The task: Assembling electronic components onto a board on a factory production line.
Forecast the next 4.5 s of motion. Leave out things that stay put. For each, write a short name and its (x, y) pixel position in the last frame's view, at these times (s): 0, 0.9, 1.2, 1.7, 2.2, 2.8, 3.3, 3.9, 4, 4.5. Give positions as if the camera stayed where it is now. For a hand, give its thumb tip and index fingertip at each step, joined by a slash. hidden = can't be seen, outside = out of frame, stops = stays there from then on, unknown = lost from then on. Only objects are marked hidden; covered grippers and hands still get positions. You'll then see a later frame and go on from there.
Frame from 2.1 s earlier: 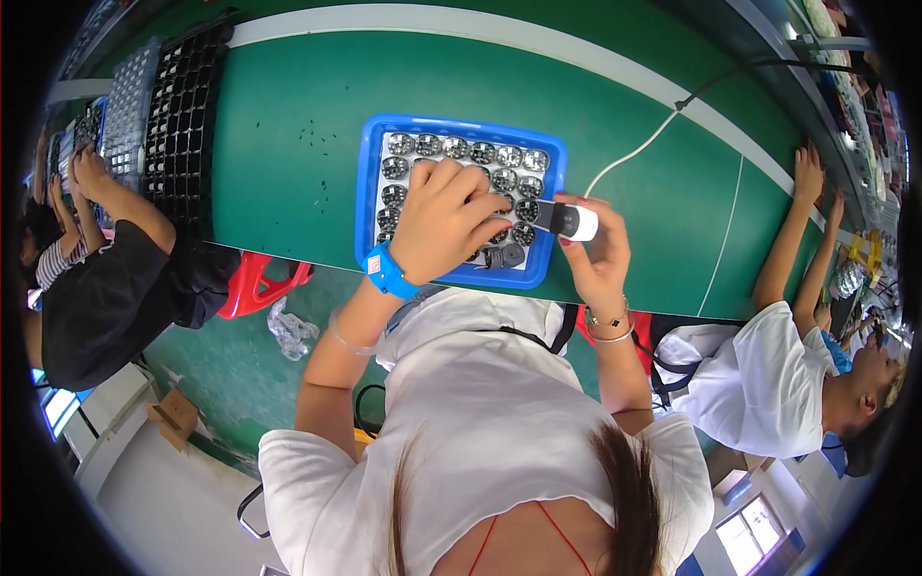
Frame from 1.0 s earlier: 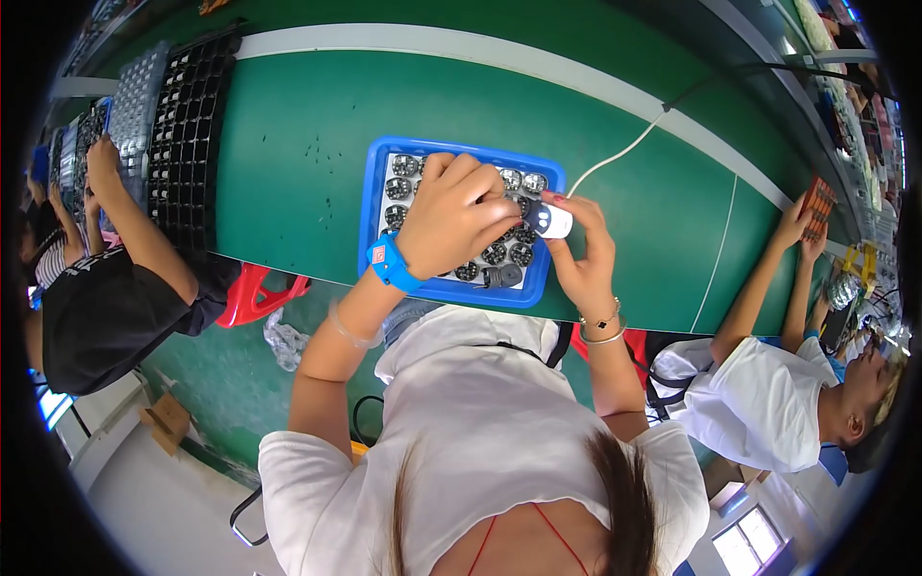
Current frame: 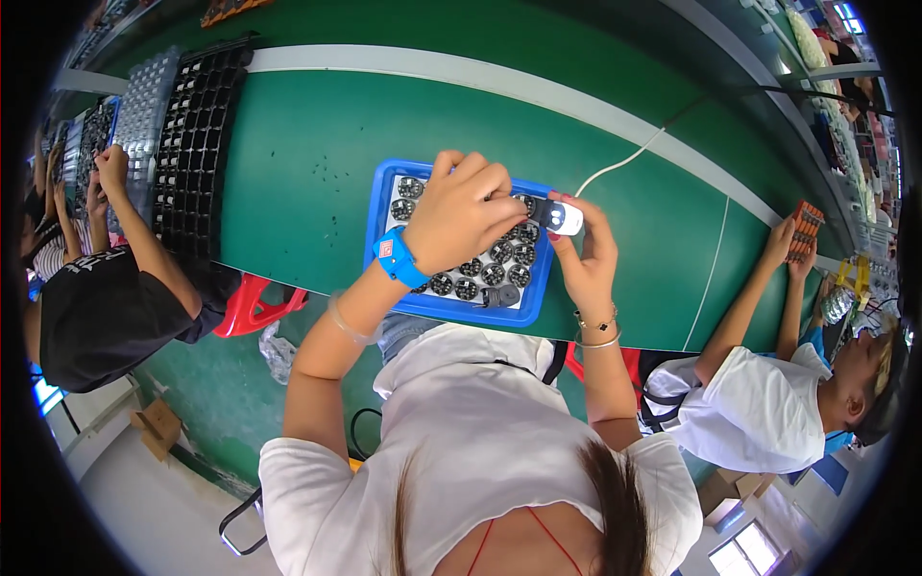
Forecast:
white and black corded tester: (559, 217) (532, 214) (579, 202) (526, 241) (575, 226) (518, 268) (544, 271) (512, 285) (526, 275) (518, 299)
left hand: (516, 223)/(514, 213) (492, 221)/(491, 213) (485, 212)/(481, 205) (483, 247)/(481, 232) (478, 242)/(477, 231) (485, 272)/(480, 264) (474, 272)/(468, 265) (472, 284)/(473, 274) (471, 284)/(471, 274) (464, 310)/(466, 302)
right hand: (548, 232)/(561, 200) (529, 230)/(534, 196) (568, 218)/(589, 188) (521, 254)/(529, 221) (568, 243)/(585, 212) (513, 279)/(518, 249) (537, 283)/(553, 250) (512, 296)/(515, 265) (523, 291)/(534, 257) (518, 312)/(522, 280)

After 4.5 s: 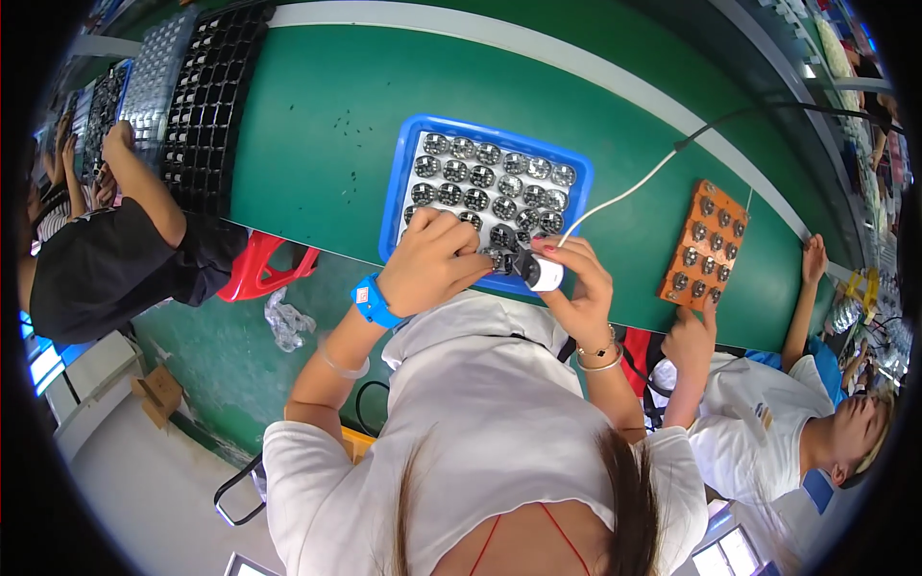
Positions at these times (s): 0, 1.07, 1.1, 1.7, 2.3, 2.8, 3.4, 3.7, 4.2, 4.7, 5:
white and black corded tester: (539, 269) (503, 275) (506, 274) (537, 241) (559, 225) (528, 225) (557, 191) (534, 198) (567, 171) (552, 171) (551, 175)
round black and silver component: hidden hidden hidden hidden hidden hidden hidden hidden (485, 159) (504, 160) (511, 162)
left hand: (482, 278)/(484, 269) (463, 272)/(467, 261) (466, 273)/(468, 263) (465, 247)/(463, 232) (468, 246)/(470, 236) (483, 233)/(484, 223) (479, 199)/(477, 185) (488, 205)/(491, 195) (484, 172)/(485, 159) (493, 179)/(497, 170) (500, 178)/(500, 171)
right hand: (537, 283)/(544, 250) (509, 286)/(510, 252) (507, 286)/(509, 252) (534, 258)/(543, 220) (548, 243)/(559, 206) (523, 241)/(529, 205) (550, 211)/(563, 174) (530, 216)/(534, 180) (558, 190)/(573, 155) (542, 190)/(551, 155) (541, 191)/(553, 158)

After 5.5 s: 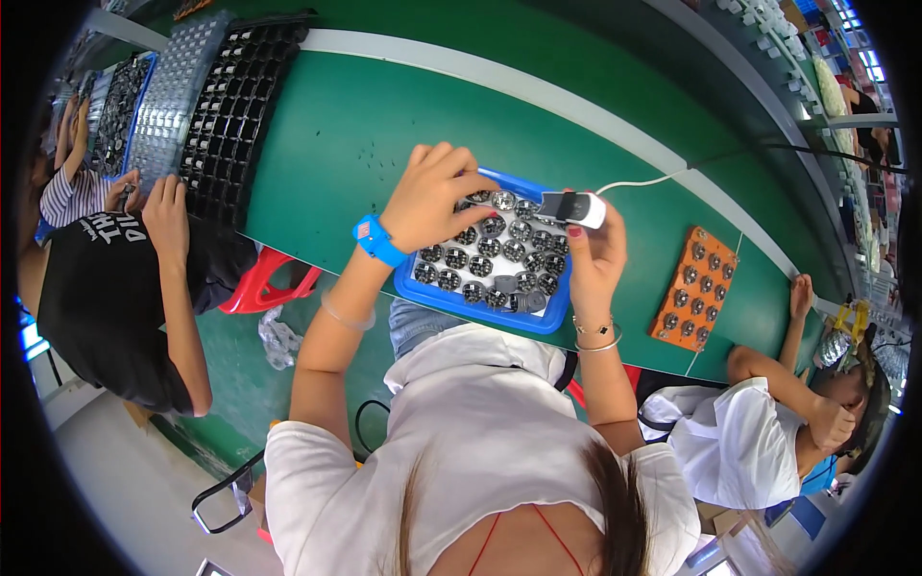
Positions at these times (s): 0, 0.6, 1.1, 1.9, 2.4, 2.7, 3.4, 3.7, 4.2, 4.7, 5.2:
white and black corded tester: (576, 209) (545, 201) (521, 226) (526, 254) (519, 253) (522, 267) (534, 266) (508, 297) (513, 284) (490, 280) (480, 288)
left hand: (484, 207)/(488, 195) (482, 207)/(482, 196) (470, 232)/(472, 222) (464, 251)/(465, 238) (468, 262)/(470, 249) (455, 267)/(453, 254) (453, 282)/(454, 268) (447, 300)/(449, 286) (450, 308)/(452, 293) (429, 292)/(429, 279) (446, 299)/(447, 284)
right hand: (567, 226)/(584, 196) (540, 219)/(552, 189) (526, 243)/(532, 210) (521, 270)/(528, 238) (515, 269)/(521, 239) (518, 280)/(527, 248) (526, 284)/(535, 252) (507, 309)/(508, 279) (511, 301)/(516, 270) (493, 298)/(489, 258) (479, 304)/(473, 267)

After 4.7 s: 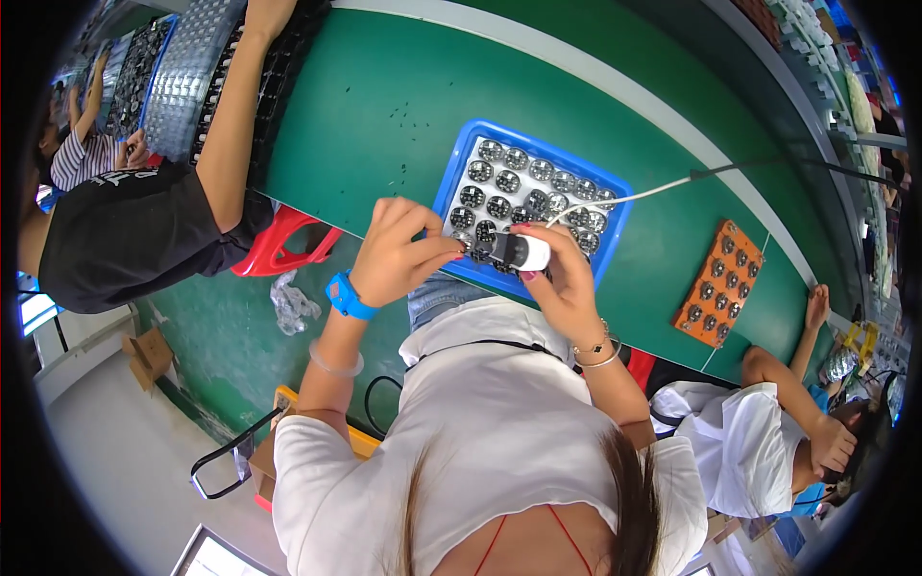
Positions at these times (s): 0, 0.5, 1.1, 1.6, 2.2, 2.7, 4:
white and black corded tester: (521, 252) (510, 259) (521, 233) (515, 227) (511, 209) (538, 188) (540, 162)
left hand: (455, 260)/(456, 246) (474, 269)/(476, 252) (456, 237)/(454, 226) (463, 243)/(461, 229) (477, 218)/(479, 208) (474, 189)/(474, 181) (504, 178)/(506, 162)
right hand: (523, 271)/(522, 228) (507, 276)/(505, 237) (517, 254)/(519, 214) (509, 252)/(509, 211) (511, 230)/(511, 191) (532, 207)/(536, 168) (537, 179)/(538, 143)

